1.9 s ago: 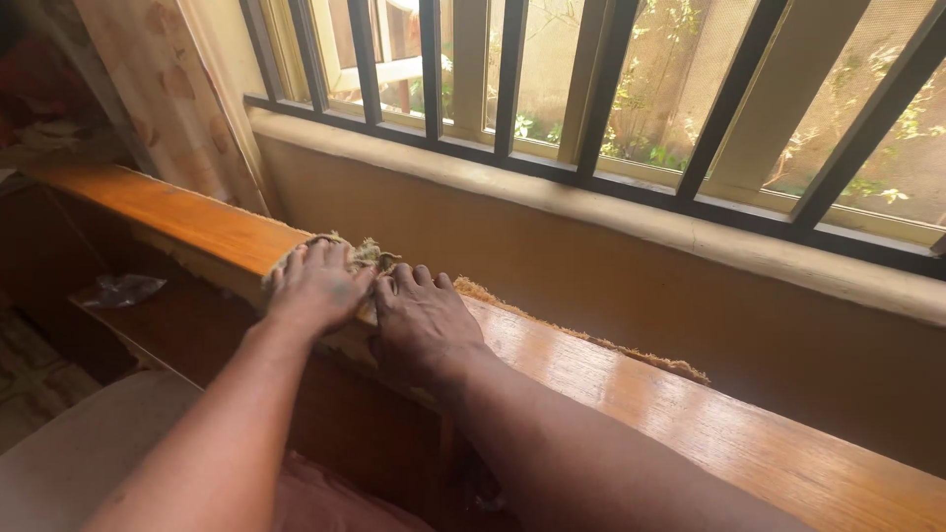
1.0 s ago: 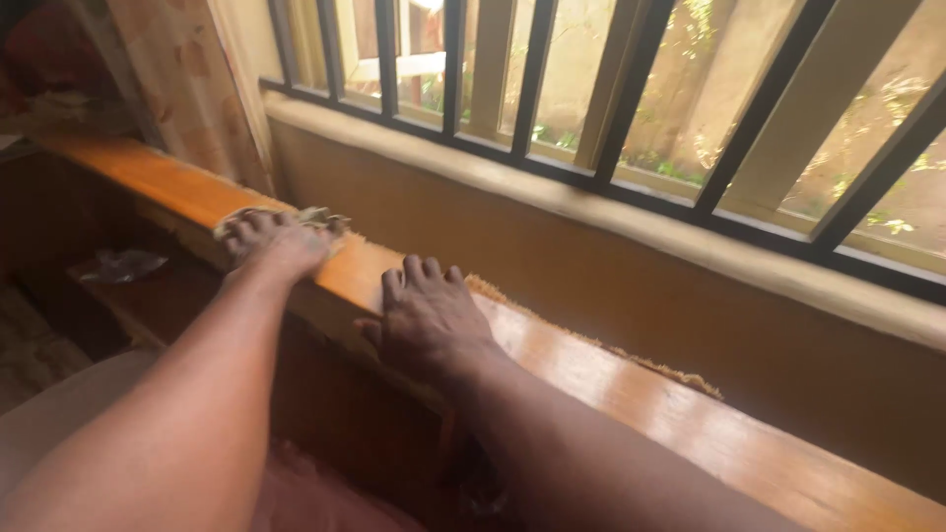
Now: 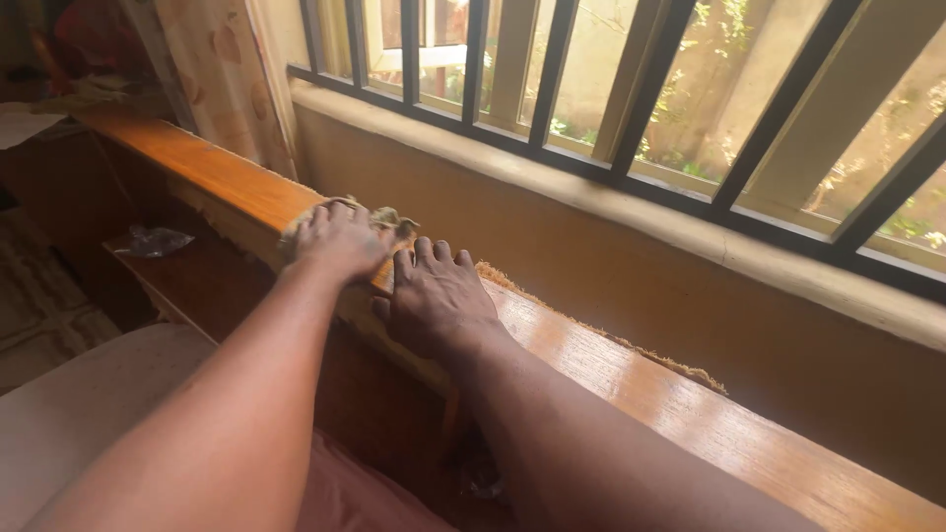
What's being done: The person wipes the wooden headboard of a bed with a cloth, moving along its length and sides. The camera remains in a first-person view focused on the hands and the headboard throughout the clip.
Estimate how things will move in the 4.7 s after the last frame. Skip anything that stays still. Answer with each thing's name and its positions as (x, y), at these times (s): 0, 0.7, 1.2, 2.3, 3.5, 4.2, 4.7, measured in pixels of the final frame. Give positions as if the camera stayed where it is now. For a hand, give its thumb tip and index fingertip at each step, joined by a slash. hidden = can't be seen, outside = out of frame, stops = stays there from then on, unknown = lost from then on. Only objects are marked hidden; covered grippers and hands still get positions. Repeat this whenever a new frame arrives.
greenish patterned cloth: (359, 223) (360, 223) (373, 231) (429, 268) (506, 300) (516, 312) (578, 355)
left hand: (380, 228)/(356, 215) (377, 228)/(353, 220) (400, 228)/(374, 212) (463, 272)/(432, 258) (537, 327)/(511, 289) (561, 324)/(520, 300) (637, 386)/(588, 334)
right hand: (374, 303)/(412, 266) (426, 364)/(418, 294) (476, 379)/(468, 319) (580, 432)/(595, 374) (565, 420)/(588, 344) (669, 457)/(662, 417) (746, 457)/(735, 429)

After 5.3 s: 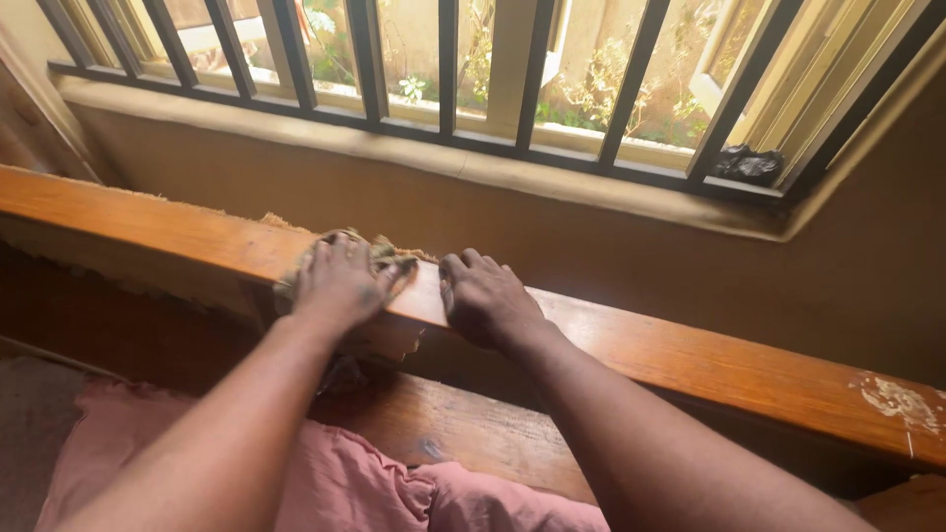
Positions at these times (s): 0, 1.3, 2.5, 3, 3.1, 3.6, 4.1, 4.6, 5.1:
greenish patterned cloth: (359, 259) (382, 268) (475, 296) (504, 316) (502, 308) (496, 321) (479, 310) (616, 339) (586, 321)
left hand: (399, 267)/(364, 244) (369, 244)/(356, 236) (379, 254)/(368, 235) (403, 255)/(392, 243) (405, 255)/(393, 241) (407, 260)/(395, 244) (409, 256)/(396, 243) (411, 256)/(405, 247) (538, 291)/(535, 275)
right hand: (449, 280)/(451, 276) (365, 293)/(382, 261) (442, 308)/(467, 287) (488, 329)/(510, 291) (483, 320)/(511, 287) (493, 352)/(498, 313) (472, 298)/(500, 282) (609, 334)/(635, 308) (578, 334)/(593, 303)

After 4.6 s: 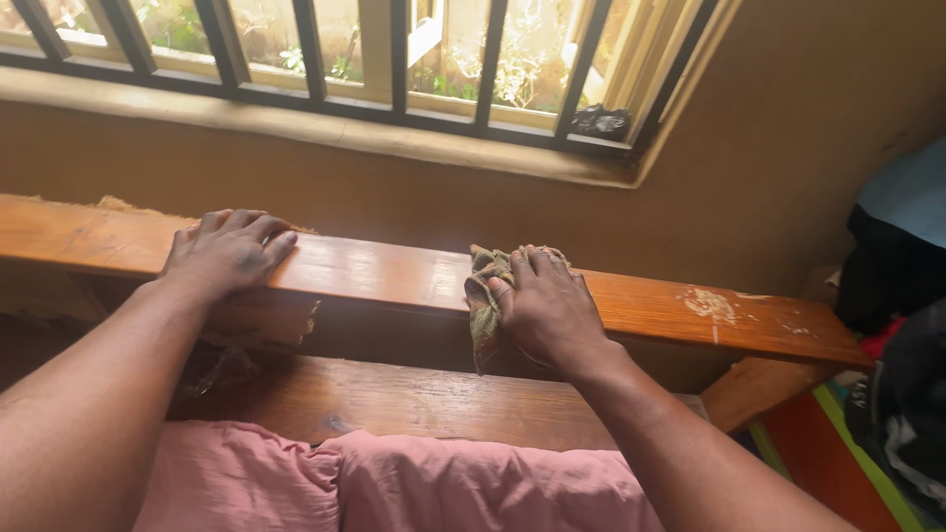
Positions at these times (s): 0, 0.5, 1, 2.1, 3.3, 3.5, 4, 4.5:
greenish patterned cloth: (498, 287) (468, 274) (509, 275) (561, 289) (576, 287) (562, 287) (666, 299) (604, 306)
left hand: (290, 237)/(284, 230) (424, 254)/(422, 240) (441, 243)/(437, 245) (439, 244)/(426, 251) (546, 254)/(530, 264) (539, 251)/(527, 262) (541, 259)/(524, 263) (599, 246)/(571, 269)
right hand: (489, 282)/(513, 257) (460, 285)/(474, 257) (494, 282)/(526, 255) (549, 308)/(570, 274) (576, 261)/(588, 247) (565, 270)/(573, 247) (662, 279)/(678, 257) (606, 277)/(592, 265)

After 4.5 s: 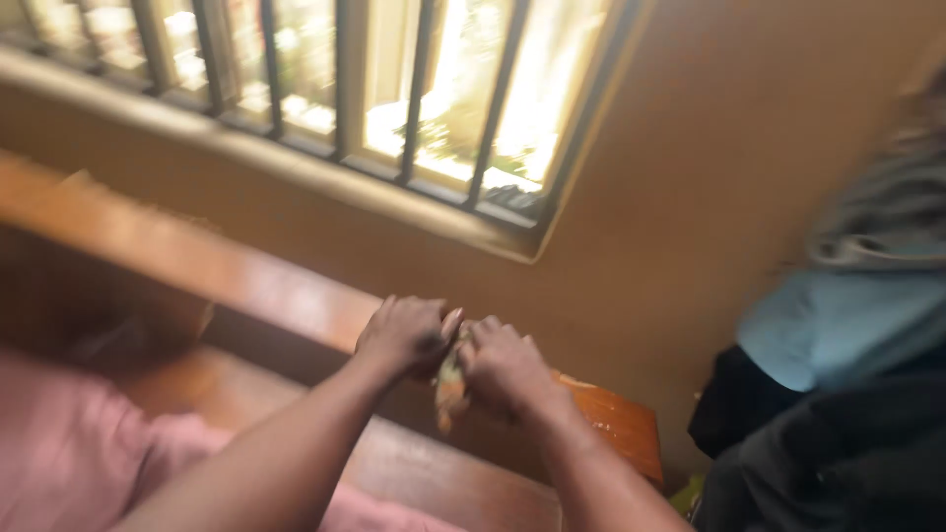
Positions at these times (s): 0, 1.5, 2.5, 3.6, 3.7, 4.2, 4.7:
greenish patterned cloth: (460, 377) (551, 392) (548, 398) (553, 382) (549, 389) (402, 521) (433, 502)
pink pillow: (303, 495) (303, 495) outside outside stops
left hand: (451, 313)/(432, 331) (446, 412)/(453, 375) outside (419, 375)/(415, 310) (423, 370)/(416, 311) stops
right hand: (461, 347)/(466, 334) (547, 384)/(577, 367) (536, 382)/(575, 363) (540, 367)/(580, 345) (552, 371)/(586, 353) (438, 475)/(428, 475) outside/(471, 514)

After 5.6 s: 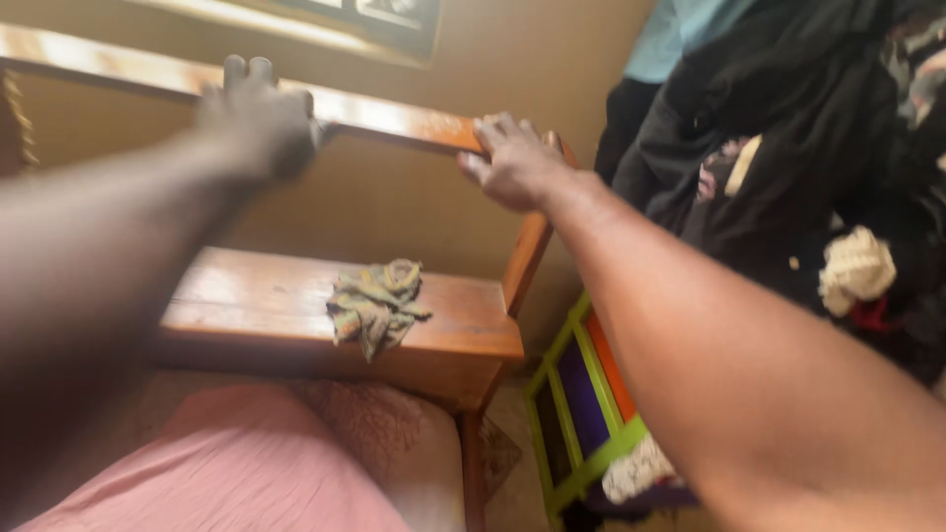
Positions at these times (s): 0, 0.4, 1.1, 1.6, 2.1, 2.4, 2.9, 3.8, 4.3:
greenish patterned cloth: (375, 304) (367, 308) (407, 300) (373, 313) (387, 310) (376, 298) (452, 306) (455, 305) (439, 304)
left hand: (335, 125)/(303, 110) (427, 331)/(421, 316) (426, 317)/(401, 294) (401, 328)/(366, 301) (404, 322)/(368, 300) (401, 312)/(363, 292) (473, 325)/(445, 297) (476, 331)/(455, 303) (450, 328)/(430, 295)
right hand: (462, 159)/(478, 123) (453, 163)/(457, 140) (439, 176)/(413, 145) (428, 176)/(412, 137) (409, 183)/(406, 146) (405, 185)/(401, 152) (406, 181)/(396, 141) stops

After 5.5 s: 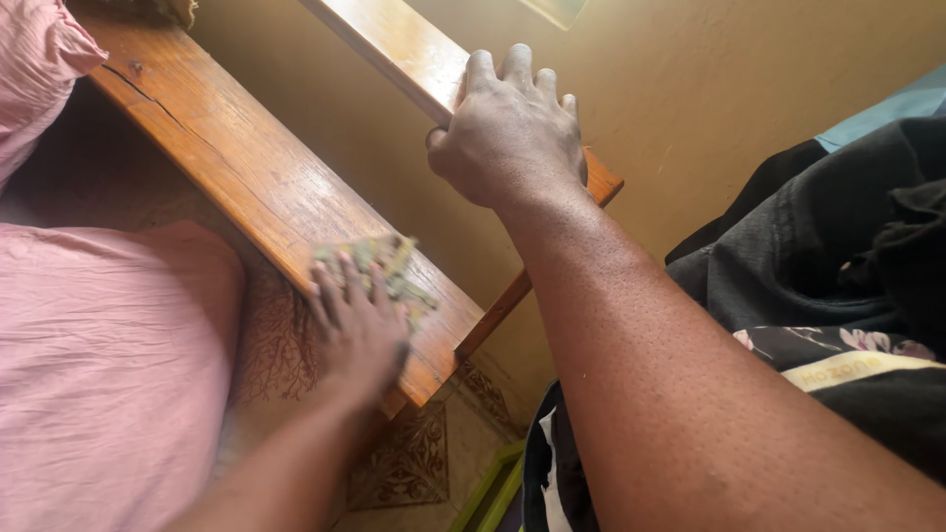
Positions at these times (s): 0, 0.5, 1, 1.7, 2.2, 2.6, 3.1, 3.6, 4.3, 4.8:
greenish patterned cloth: (375, 275) (343, 246) (440, 297) (366, 224) (377, 233) (381, 245) (345, 204) (361, 224) (346, 207) (327, 183)
left hand: (398, 305)/(371, 262) (374, 269)/(339, 231) (450, 336)/(441, 290) (386, 250)/(369, 213) (390, 260)/(376, 215) (385, 262)/(377, 220) (371, 229)/(338, 192) (383, 245)/(364, 206) (369, 231)/(342, 189) (354, 208)/(328, 167)
right hand: (452, 139)/(483, 78) (458, 134)/(486, 80) (456, 128)/(484, 89) (472, 125)/(509, 100) (487, 158)/(539, 93) (472, 161)/(526, 97) (481, 163)/(532, 129) (491, 182)/(537, 112) (465, 155)/(518, 113) (415, 95)/(428, 43)

